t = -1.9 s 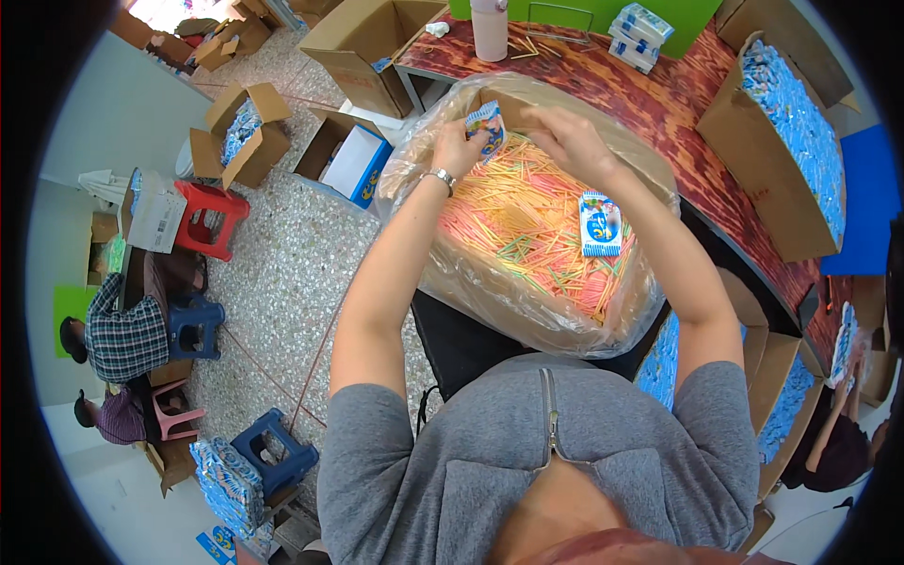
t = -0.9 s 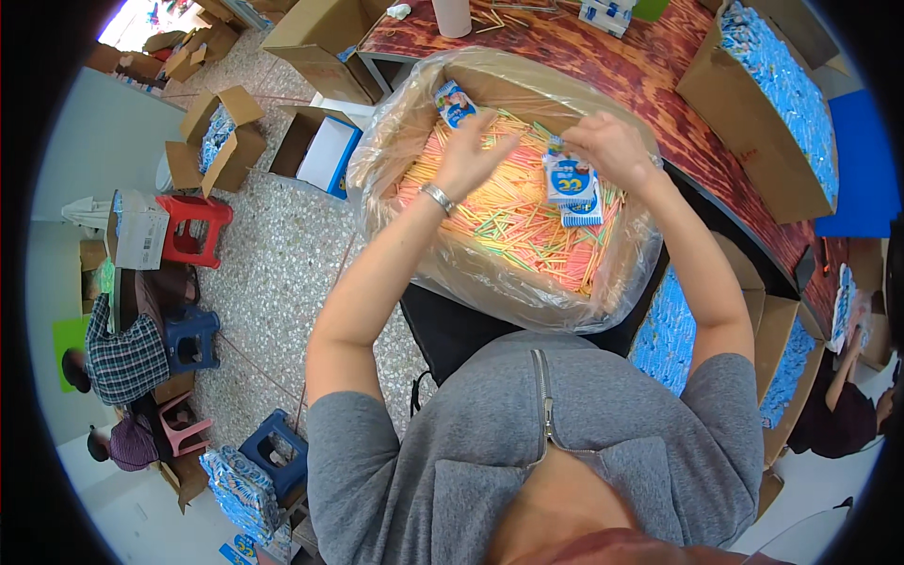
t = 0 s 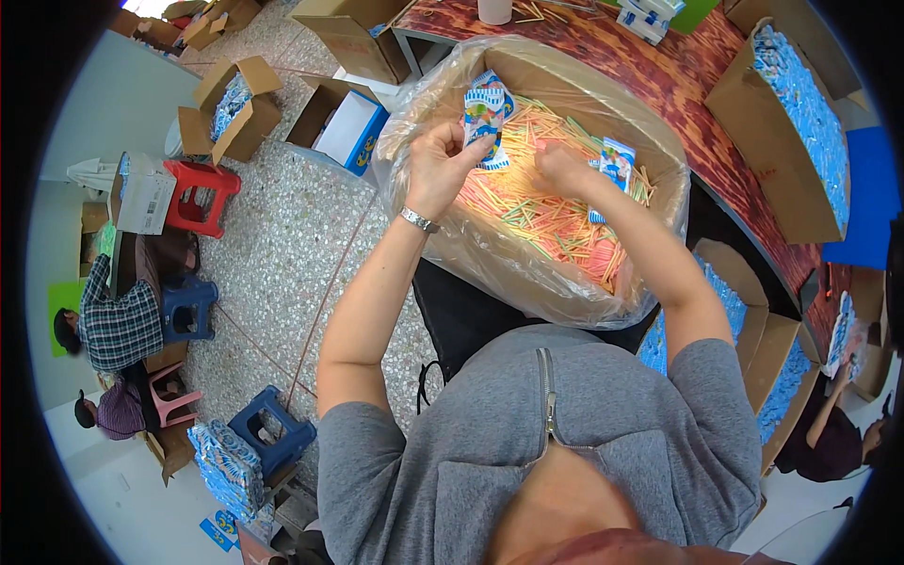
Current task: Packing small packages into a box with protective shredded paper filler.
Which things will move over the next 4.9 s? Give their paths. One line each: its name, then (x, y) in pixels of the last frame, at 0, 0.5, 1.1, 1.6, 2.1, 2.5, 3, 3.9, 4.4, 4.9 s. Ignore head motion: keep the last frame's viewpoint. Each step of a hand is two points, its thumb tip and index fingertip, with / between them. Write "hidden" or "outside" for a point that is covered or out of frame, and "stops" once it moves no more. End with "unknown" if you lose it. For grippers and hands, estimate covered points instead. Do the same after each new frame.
blue and white candy packet: (484, 130) (487, 129) (489, 126) (496, 132) (500, 102) (497, 95) (497, 106) (487, 91) stops
blue and white candy packet: (616, 162) (616, 162) (616, 162) (616, 162) (616, 162) (617, 194) (620, 187) (494, 139) (488, 140) (484, 131)
bunch of colorful candy sticks: hidden (530, 168) (530, 86) (516, 114) hidden hidden hidden hidden hidden hidden
bunch of colorful candy sticks: hidden hidden hidden hidden hidden hidden hidden hidden (530, 181) (544, 123)
left hand: (488, 139)/(478, 144) (490, 140)/(478, 148) (493, 147)/(473, 145) (504, 141)/(488, 130) (509, 118)/(503, 109) (488, 102)/(482, 108) (488, 103)/(471, 99) (494, 142)/(478, 149) (490, 145)/(475, 152) (483, 151)/(463, 153)
right hand: (533, 181)/(544, 169) (530, 180)/(539, 172) (543, 99)/(546, 99) (535, 126)/(547, 102) (516, 105)/(489, 72) (602, 173)/(606, 156) (625, 169)/(622, 159) (523, 135)/(514, 131) (525, 191)/(529, 177) (544, 134)/(545, 144)

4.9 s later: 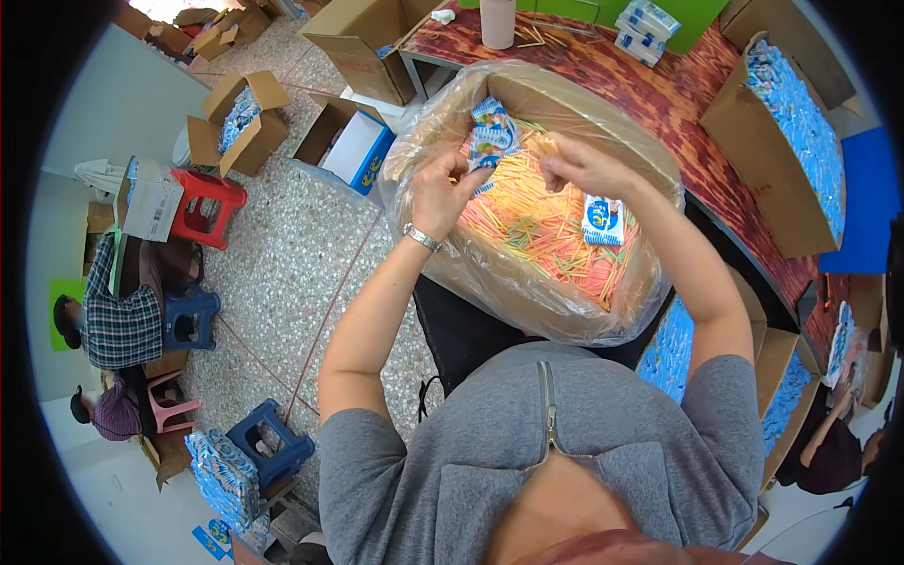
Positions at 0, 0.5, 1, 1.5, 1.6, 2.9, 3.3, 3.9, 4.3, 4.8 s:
blue and white candy packet: (487, 155) (495, 150) (493, 148) (497, 140) (499, 122) (515, 125) (515, 125) (515, 125) (515, 125) hidden
blue and white candy packet: (603, 219) (603, 219) (603, 219) (603, 219) (603, 219) (590, 195) (559, 175) (545, 165) (515, 156) (489, 160)
bunch of colorful candy sticks: (544, 147) (523, 135) (507, 132) hidden hidden hidden hidden hidden hidden hidden
left hand: (486, 173)/(467, 175) (494, 171)/(479, 164) (497, 169)/(487, 153) (507, 157)/(497, 144) (504, 148)/(495, 136) (571, 182)/(558, 175) (558, 173)/(553, 172) (549, 159)/(543, 164) (523, 166)/(500, 173) (496, 165)/(471, 176)
right hand: (544, 158)/(545, 167) (541, 143)/(549, 137) (524, 143)/(510, 116) (521, 129)/(512, 115) (521, 118)/(515, 106) (599, 165)/(604, 162) (570, 153)/(570, 148) (560, 150)/(559, 140) (529, 139)/(522, 132) (525, 212)/(525, 199)

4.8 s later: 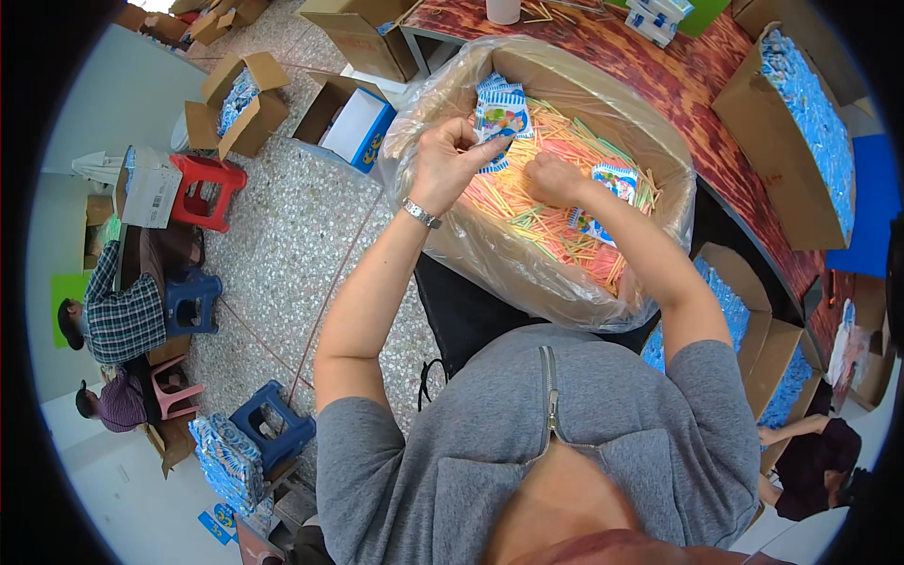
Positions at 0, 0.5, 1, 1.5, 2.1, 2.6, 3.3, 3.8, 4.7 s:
blue and white candy packet: (496, 137) (497, 130) (515, 119) (511, 117) (524, 106) (521, 94) (506, 106) (517, 114) (517, 114)
blue and white candy packet: (599, 226) (599, 226) (599, 226) (599, 226) (599, 226) (599, 226) (601, 218) (591, 192) (495, 139)
bunch of colorful candy sticks: hidden (536, 157) (546, 100) (535, 102) hidden hidden hidden hidden hidden
left hand: (502, 143)/(476, 153) (500, 145)/(474, 151) (510, 145)/(488, 137) (519, 148)/(503, 129) (523, 130)/(509, 95) (511, 118)/(507, 114) (488, 111)/(484, 113) (516, 117)/(504, 108) (503, 140)/(488, 144)
right hand: (532, 190)/(532, 177) (529, 168)/(537, 163) (555, 113)/(526, 72) (549, 136)/(494, 71) (525, 122)/(510, 45) (531, 94)/(517, 38) (604, 202)/(613, 170) (596, 189)/(602, 173) (533, 172)/(538, 167)

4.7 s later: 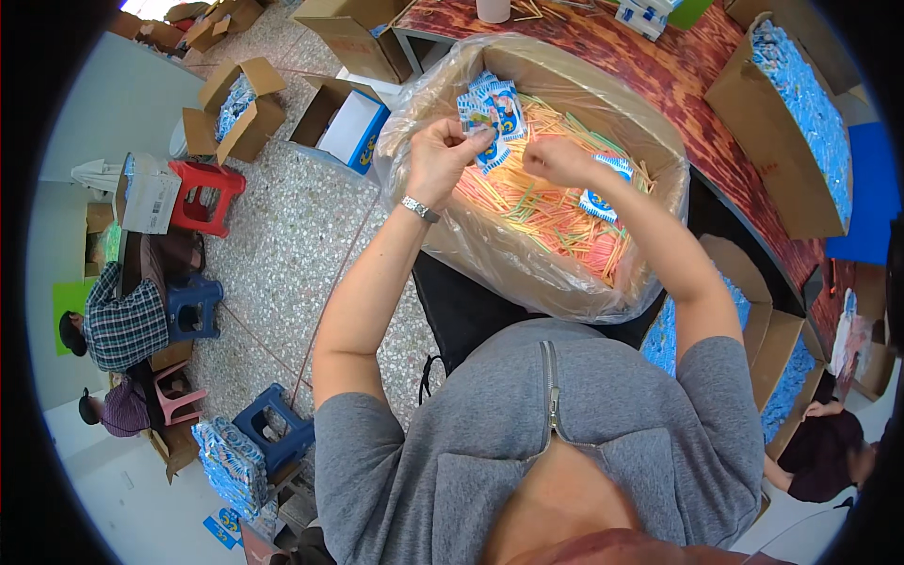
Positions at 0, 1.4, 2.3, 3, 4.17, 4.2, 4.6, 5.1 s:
blue and white candy packet: (483, 136) (497, 119) (503, 126) (503, 127) (500, 110) stops
blue and white candy packet: (606, 188) (606, 188) (606, 188) (606, 188) (600, 185) (601, 184) (600, 179) (538, 122)
bunch of colorful candy sticks: hidden (548, 108) (518, 115) (507, 101) hidden hidden hidden hidden
left hand: (491, 136)/(477, 140) (494, 149)/(474, 144) (506, 147)/(491, 136) (495, 127)/(493, 116) (495, 146)/(500, 134) (496, 147)/(500, 134) (512, 140)/(507, 119) (536, 126)/(539, 128)
right hand: (523, 168)/(528, 162) (542, 119)/(528, 102) (536, 138)/(496, 92) (530, 115)/(515, 99) (611, 172)/(616, 158) (612, 171)/(618, 157) (621, 158)/(621, 156) (545, 105)/(549, 104)

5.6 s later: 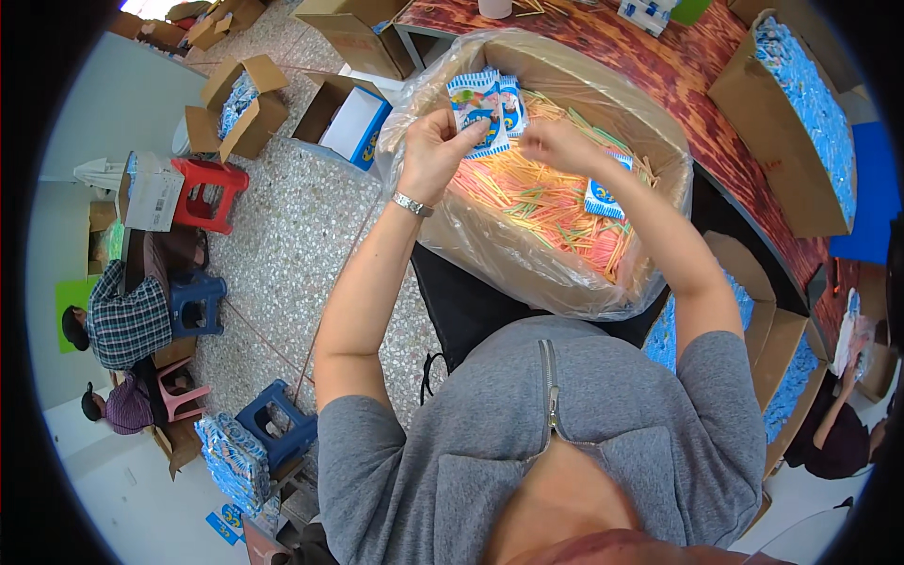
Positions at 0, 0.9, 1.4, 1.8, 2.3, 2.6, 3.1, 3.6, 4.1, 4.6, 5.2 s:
blue and white candy packet: (479, 114) (453, 102) (486, 119) (496, 112) (502, 113) (494, 102) (498, 107) (507, 108) (498, 98) stops
blue and white candy packet: (607, 191) (607, 191) (607, 191) (607, 191) (607, 191) (607, 191) (607, 191) (612, 177) (541, 129) (482, 123) (470, 128)
bunch of colorful candy sticks: hidden (522, 171) (542, 98) (521, 105) hidden hidden hidden hidden hidden hidden hidden
left hand: (485, 124)/(479, 128) (461, 109)/(459, 111) (488, 142)/(469, 146) (499, 141)/(477, 139) (509, 141)/(496, 131) (485, 108)/(474, 96) (495, 140)/(504, 133) (502, 132)/(504, 117) (533, 139)/(534, 144) (490, 139)/(472, 148) (482, 142)/(465, 151)
right hand: (523, 155)/(525, 145) (519, 172)/(521, 163) (544, 105)/(524, 93) (536, 113)/(513, 92) (520, 88)/(489, 53) (502, 98)/(492, 74) (556, 135)/(547, 111) (614, 161)/(614, 153) (539, 119)/(544, 112) (517, 136)/(516, 132) (513, 185)/(517, 172)

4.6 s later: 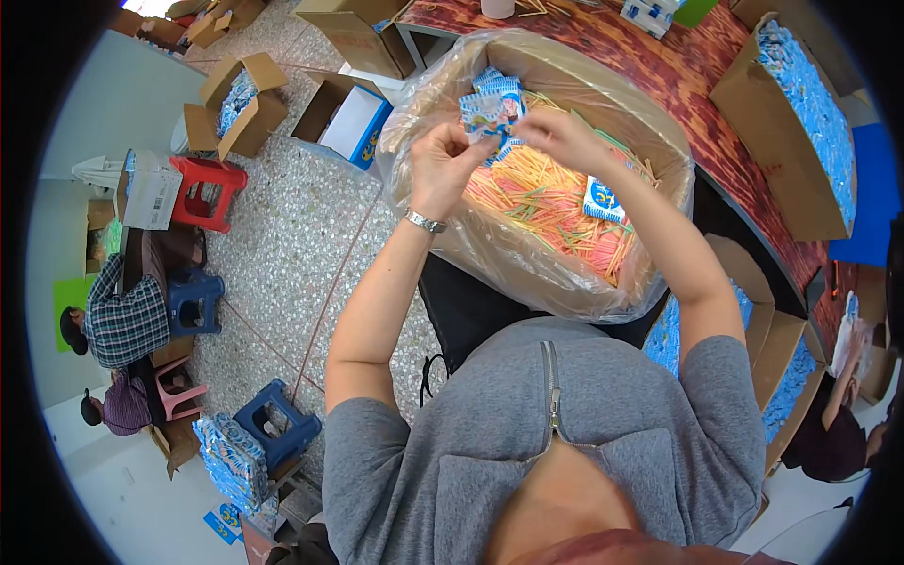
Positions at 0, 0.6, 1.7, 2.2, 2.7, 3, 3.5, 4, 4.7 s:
blue and white candy packet: (487, 126) (473, 131) (496, 123) (503, 113) stops
blue and white candy packet: (606, 198) (606, 198) (606, 198) (606, 198) (606, 187) (613, 174) (511, 119) (476, 127) (476, 123)
bunch of colorful candy sticks: hidden (521, 180) (511, 120) hidden hidden hidden hidden hidden hidden
left hand: (494, 141)/(476, 150) (486, 144)/(468, 153) (499, 150)/(479, 142) (499, 118)/(489, 116) (497, 126)/(486, 124) (520, 115)/(493, 96) (510, 140)/(498, 143) (479, 143)/(468, 150) (480, 137)/(470, 140)
right hand: (521, 138)/(519, 134) (515, 187)/(519, 174) (530, 133)/(514, 109) (529, 112)/(520, 86) (612, 169)/(618, 157) (620, 154)/(617, 151) (523, 103)/(521, 98) (515, 197)/(515, 184) (507, 182)/(510, 172)

